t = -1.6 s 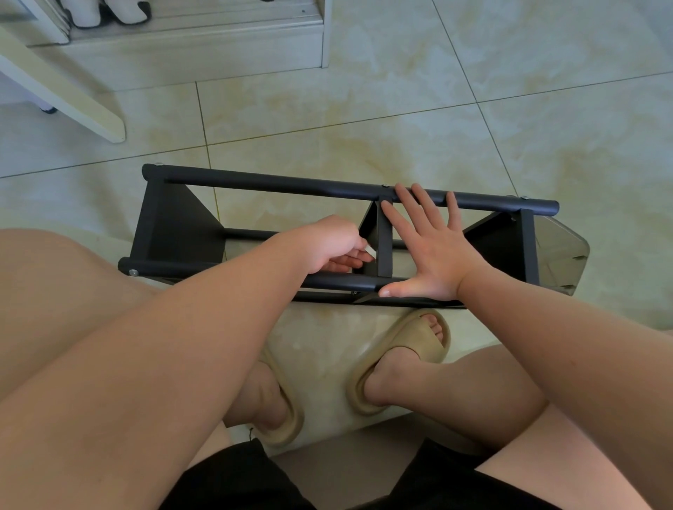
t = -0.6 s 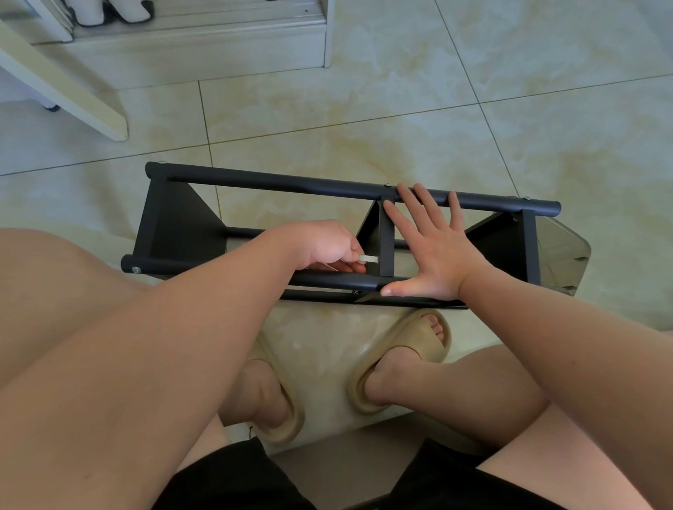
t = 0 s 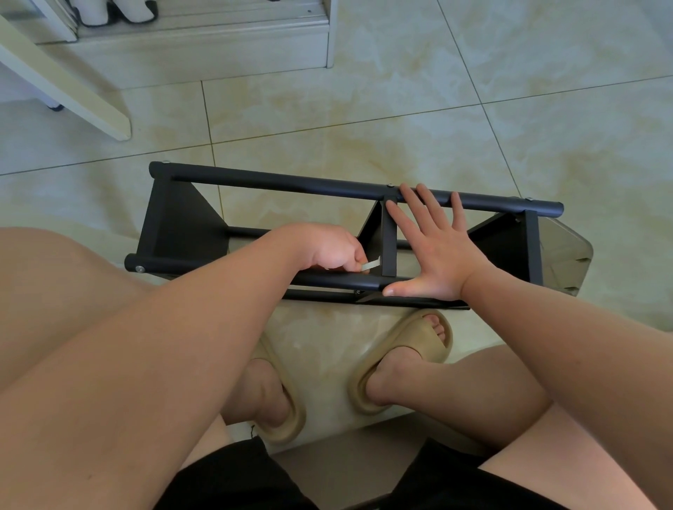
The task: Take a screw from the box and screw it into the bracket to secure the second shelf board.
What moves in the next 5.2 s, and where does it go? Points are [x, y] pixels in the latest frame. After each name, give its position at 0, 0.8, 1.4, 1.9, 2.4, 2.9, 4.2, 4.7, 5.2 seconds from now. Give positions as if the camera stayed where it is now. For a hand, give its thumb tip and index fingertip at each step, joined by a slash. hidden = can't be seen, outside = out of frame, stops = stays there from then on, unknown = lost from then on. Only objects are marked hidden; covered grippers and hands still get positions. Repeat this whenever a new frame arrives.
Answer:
black three-tier shelf: [384, 234] [384, 234] [384, 234] [384, 234] [384, 234] [384, 234] [382, 242] [375, 217] [345, 162]
small silver wrench: [367, 266] [376, 251] [377, 247] [376, 248] [374, 251] [370, 256] [351, 168] [323, 159] [301, 153]
left hand: [356, 268]/[361, 273] [373, 236]/[372, 238] [375, 236]/[374, 240] [369, 240]/[374, 245] [366, 241]/[370, 247] [359, 253]/[366, 257] [322, 167]/[326, 170] [313, 151]/[317, 160] [285, 155]/[289, 153]
right hand: [378, 286]/[389, 201] [378, 287]/[390, 200] [378, 286]/[390, 201] [378, 286]/[389, 202] [378, 285]/[390, 201] [378, 286]/[389, 201] [404, 210]/[402, 178] [398, 167]/[401, 173] [366, 176]/[363, 176]

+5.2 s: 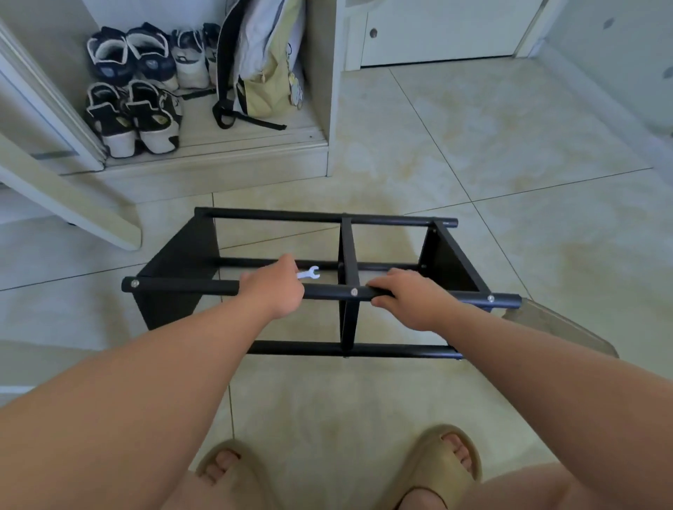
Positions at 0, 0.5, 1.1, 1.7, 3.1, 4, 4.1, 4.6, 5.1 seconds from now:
small silver wrench: [304, 274] [309, 327] [298, 323] [327, 338] [336, 314] [332, 324] [331, 325] [329, 329] [327, 335]
left hand: [288, 278]/[293, 275] [292, 330]/[292, 328] [298, 319]/[299, 322] [328, 333]/[330, 332] [337, 309]/[336, 312] [327, 320]/[330, 324] [326, 321]/[330, 325] [323, 329]/[325, 331] [321, 338]/[321, 340]
right hand: [371, 297]/[367, 294] [359, 353]/[360, 344] [329, 352]/[339, 288] [330, 353]/[341, 293] stops

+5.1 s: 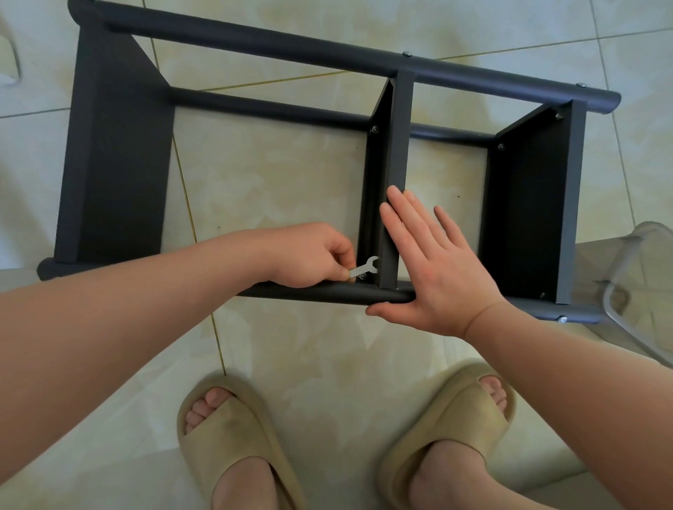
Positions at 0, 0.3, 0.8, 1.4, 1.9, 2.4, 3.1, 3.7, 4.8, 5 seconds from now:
small silver wrench: [359, 270] [355, 265] [371, 250] [373, 230] [372, 238] [371, 241] [368, 257] [367, 272] [375, 235] [374, 233]
left hand: [348, 273]/[350, 279] [348, 263]/[356, 263] [368, 243]/[370, 245] [380, 231]/[379, 232] [379, 235]/[377, 242] [375, 237]/[376, 245] [358, 251]/[366, 257] [362, 275]/[362, 280] [377, 227]/[373, 226] [378, 227]/[375, 227]

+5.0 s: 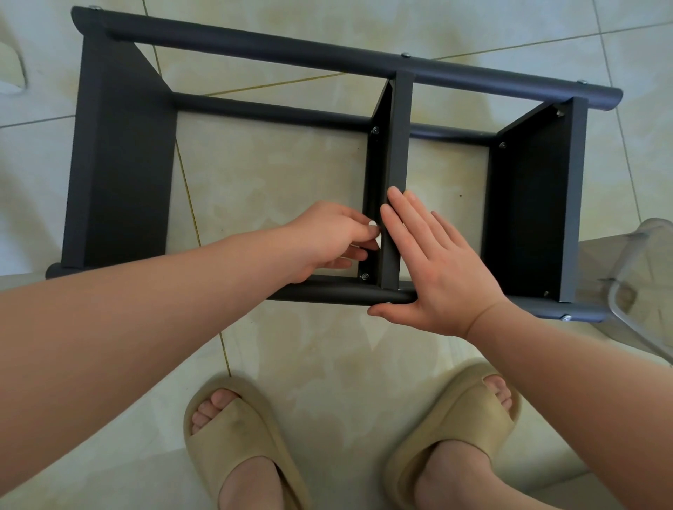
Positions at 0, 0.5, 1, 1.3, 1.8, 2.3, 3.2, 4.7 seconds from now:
small silver wrench: [375, 233] [375, 246] [373, 250] [370, 253] [368, 259] [368, 269] [375, 246] [374, 248]
left hand: [379, 228]/[376, 228] [371, 237]/[373, 245] [367, 241]/[373, 247] [359, 247]/[368, 251] [359, 257]/[365, 263] [359, 272]/[362, 278] [381, 241]/[377, 241] [369, 243]/[375, 248]

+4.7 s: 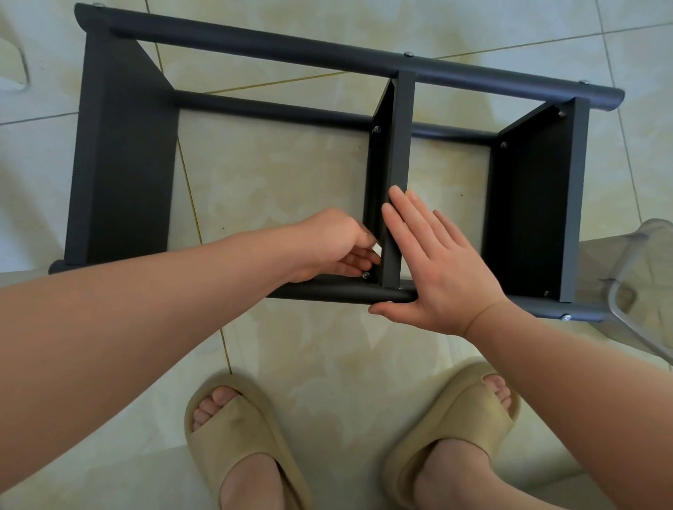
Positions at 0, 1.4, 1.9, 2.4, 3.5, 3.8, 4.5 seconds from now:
small silver wrench: [375, 247] [372, 269] [376, 258] [378, 228] [374, 241] [371, 246] [365, 260]
left hand: [370, 242]/[376, 247] [368, 270]/[369, 274] [376, 248]/[378, 249] [383, 226]/[380, 225] [376, 241]/[375, 243] [369, 243]/[373, 249] [353, 262]/[361, 266]

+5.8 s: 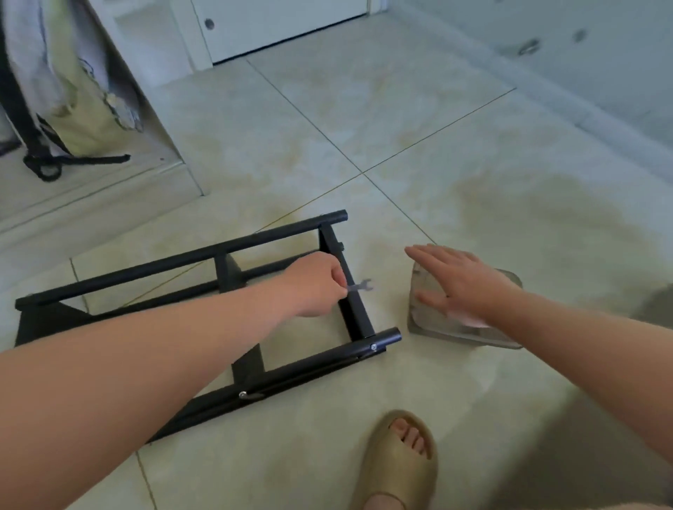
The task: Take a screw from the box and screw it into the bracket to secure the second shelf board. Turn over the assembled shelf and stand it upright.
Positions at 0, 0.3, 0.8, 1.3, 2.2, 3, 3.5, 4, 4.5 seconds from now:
black three-tier shelf: [237, 315] [237, 315] [237, 315] [237, 315] [231, 309] [220, 265] [232, 185] [283, 142] [284, 129]
small silver wrench: [356, 287] [440, 289] [438, 302] hidden hidden [420, 318] stops
left hand: [345, 286]/[346, 288] [418, 293]/[424, 298] [428, 294]/[432, 290] [323, 312]/[319, 297] [292, 333]/[287, 334] [137, 167]/[140, 164] [113, 126]/[102, 123] [204, 133]/[193, 129] [209, 121]/[189, 108]
right hand: [412, 289]/[407, 243] [467, 305]/[464, 271] [466, 308]/[463, 283] [387, 307]/[379, 282] [382, 303]/[378, 302] outside outside outside outside

